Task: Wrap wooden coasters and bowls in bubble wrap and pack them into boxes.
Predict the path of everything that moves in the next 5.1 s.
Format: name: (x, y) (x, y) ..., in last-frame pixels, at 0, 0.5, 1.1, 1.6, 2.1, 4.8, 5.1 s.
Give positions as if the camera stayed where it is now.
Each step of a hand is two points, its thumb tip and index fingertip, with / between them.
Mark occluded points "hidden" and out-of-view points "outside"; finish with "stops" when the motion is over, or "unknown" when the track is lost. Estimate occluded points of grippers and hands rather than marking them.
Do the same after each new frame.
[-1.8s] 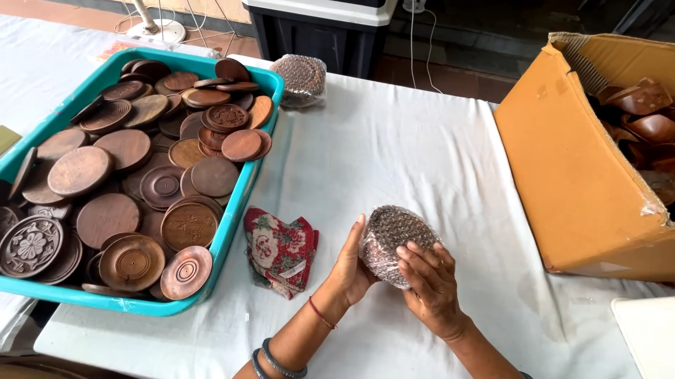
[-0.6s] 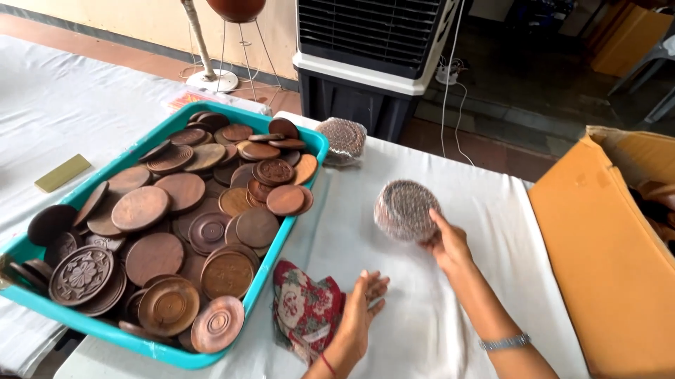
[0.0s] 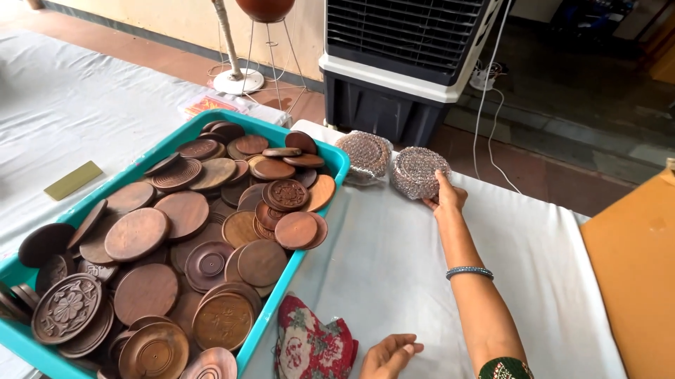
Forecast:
red and white floral cloth: (313, 342) (313, 342) (313, 342) (313, 342) (313, 342) (313, 342) (293, 348)
left hand: (406, 344)/(409, 337) (411, 356)/(414, 351) (410, 362)/(414, 355) (408, 357)/(412, 349) (404, 371)/(403, 357) outside (355, 375)/(352, 343)
right hand: (438, 169)/(437, 179) (439, 171)/(437, 192) (405, 190)/(420, 170) (456, 377)/(454, 364) outside outside (487, 365)/(505, 366)

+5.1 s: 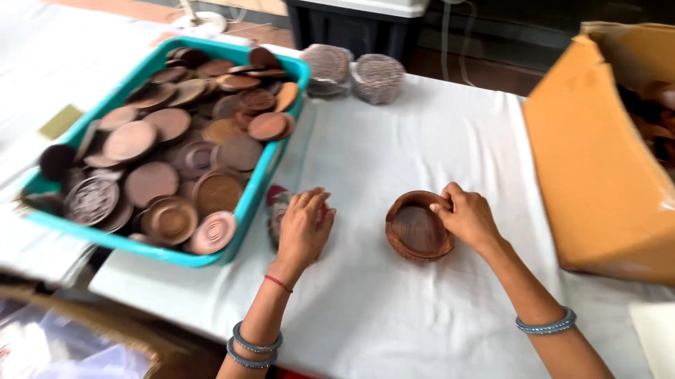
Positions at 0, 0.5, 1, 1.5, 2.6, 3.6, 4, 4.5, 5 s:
carved wooden bowl-shaped coaster holder: (420, 225) (393, 218) (392, 219) (391, 217) (378, 208) (385, 213) (390, 225) stops
red and white floral cloth: (285, 213) (304, 224) (403, 216) (392, 207) (395, 194) (394, 194) (417, 209) (404, 187) (415, 203)
left hand: (332, 216)/(327, 196) (306, 225)/(285, 189) (375, 221)/(365, 188) (359, 200)/(356, 191) (376, 214)/(361, 194) (374, 230)/(368, 202) (376, 232)/(370, 206) (369, 226)/(365, 206) (371, 223)/(367, 205)
right hand: (434, 205)/(448, 204) (392, 227)/(399, 205) (405, 228)/(413, 198) (375, 250)/(377, 214) (393, 220)/(382, 204) (395, 199)/(393, 174) (409, 216)/(425, 202) (405, 212)/(404, 180) (410, 214)/(423, 193)

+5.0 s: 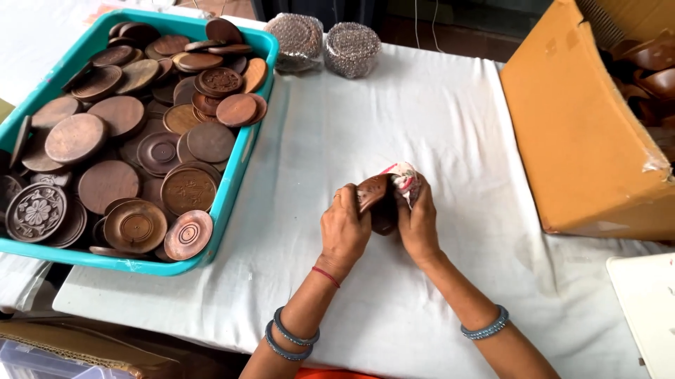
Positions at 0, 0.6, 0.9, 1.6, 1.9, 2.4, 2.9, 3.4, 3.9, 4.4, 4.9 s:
carved wooden bowl-shaped coaster holder: (379, 203) (356, 201) (352, 199) (351, 202) (354, 205) (340, 198) (362, 219) (366, 210) (343, 192) (353, 188) (337, 187)
red and white floral cloth: (403, 180) (371, 170) (388, 175) (366, 196) (381, 194) (379, 199) (357, 179) (363, 171) (381, 186) (376, 187) (376, 203)
left hand: (361, 206)/(355, 188) (336, 205)/(339, 164) (330, 204)/(328, 165) (353, 189)/(355, 174) (361, 196)/(362, 181) (337, 179)/(333, 166) (361, 194)/(349, 178) (362, 193)/(349, 168) (336, 181)/(318, 162) (353, 188)/(342, 162) (310, 182)/(312, 165)
right hand: (400, 193)/(412, 170) (378, 186)/(380, 166) (397, 199)/(401, 174) (356, 223)/(341, 210) (365, 221)/(358, 211) (389, 207)/(375, 194) (369, 196)/(362, 167) (377, 184)/(366, 162) (391, 194)/(378, 179) (362, 216)/(356, 202) (381, 211)/(385, 182)

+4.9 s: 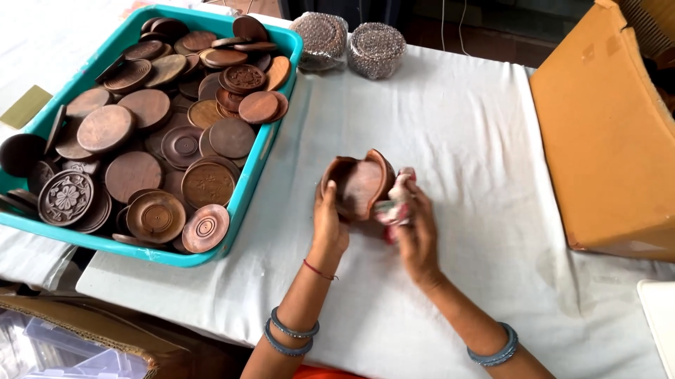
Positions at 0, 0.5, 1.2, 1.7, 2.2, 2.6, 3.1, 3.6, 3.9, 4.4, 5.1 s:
carved wooden bowl-shaped coaster holder: (356, 186) (372, 198) (386, 207) (403, 190) (382, 185) (386, 195) (396, 195) (380, 191) (381, 195) (354, 185) (389, 206)
red and white floral cloth: (397, 205) (397, 166) (417, 194) (433, 193) (417, 192) (387, 155) (423, 161) (394, 147) (401, 158) (377, 194) (395, 165)
left hand: (330, 179)/(333, 163) (352, 204)/(349, 173) (357, 199)/(367, 166) (381, 191)/(390, 188) (392, 206)/(397, 195) (395, 220)/(395, 214) (394, 196)/(396, 193) (369, 191)/(380, 186) (376, 193)/(378, 188) (327, 176)/(348, 166) (384, 238)/(394, 197)
right hand: (401, 213)/(407, 184) (412, 161)/(391, 161) (410, 188)/(402, 177) (414, 200)/(437, 178) (398, 230)/(407, 198) (383, 159)/(380, 153) (419, 178)/(422, 156) (392, 162)/(391, 146) (409, 171)/(399, 157) (368, 210)/(372, 192) (406, 181)/(398, 175)

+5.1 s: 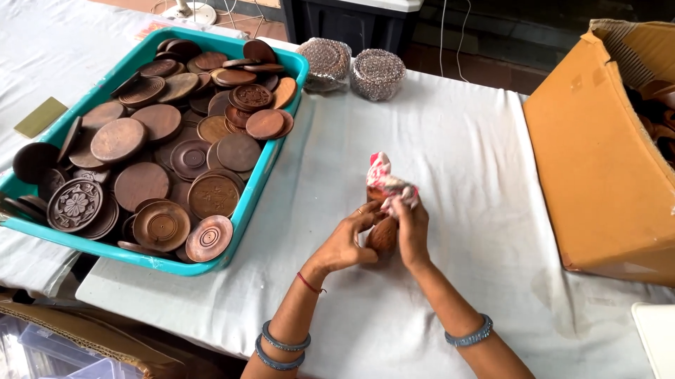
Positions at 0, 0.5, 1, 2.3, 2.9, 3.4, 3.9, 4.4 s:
carved wooden bowl-shaped coaster holder: (383, 222) (383, 237) (401, 232) (392, 225) (380, 222) (368, 209) (393, 218) (371, 240)
red and white floral cloth: (389, 182) (367, 201) (403, 190) (400, 185) (397, 177) (404, 191) (407, 180) (380, 209)
left hand: (378, 253)/(389, 213) (393, 272)/(400, 240) (378, 268)/(394, 251) (397, 264)/(397, 223) (390, 251)/(386, 219) (377, 224)/(368, 195) (387, 252)/(385, 230) (385, 247)/(382, 236)
right hand: (400, 198)/(392, 192) (379, 210)/(374, 190) (416, 197)/(405, 191) (405, 190)/(396, 184) (407, 180)/(404, 174) (401, 205)/(401, 195) (423, 193)/(413, 189) (368, 233)/(369, 207)

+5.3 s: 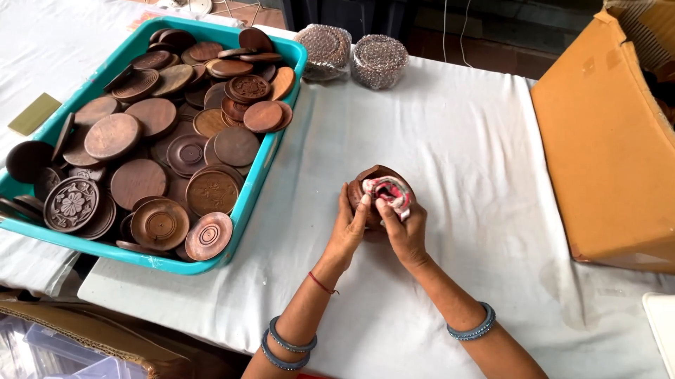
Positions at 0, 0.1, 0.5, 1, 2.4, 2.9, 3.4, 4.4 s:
carved wooden bowl-shaped coaster holder: (376, 200) (370, 199) (376, 199) (379, 199) (380, 206) (379, 229) (380, 216) (377, 218)
red and white floral cloth: (388, 195) (387, 191) (381, 192) (384, 212) (397, 178) (374, 188) (403, 183) (384, 189)
left hand: (369, 199)/(346, 183) (366, 198)/(343, 183) (373, 204)/(350, 176) (370, 203)/(349, 176) (378, 216)/(356, 177) (364, 223)/(364, 189) (362, 218)/(362, 185) (381, 219)/(367, 187)
right hand: (383, 199)/(381, 193) (391, 192)/(386, 189) (386, 203)/(378, 180) (387, 218)/(377, 205) (395, 190)/(400, 173) (380, 201)/(383, 177) (403, 201)/(408, 190) (403, 196)/(397, 180)

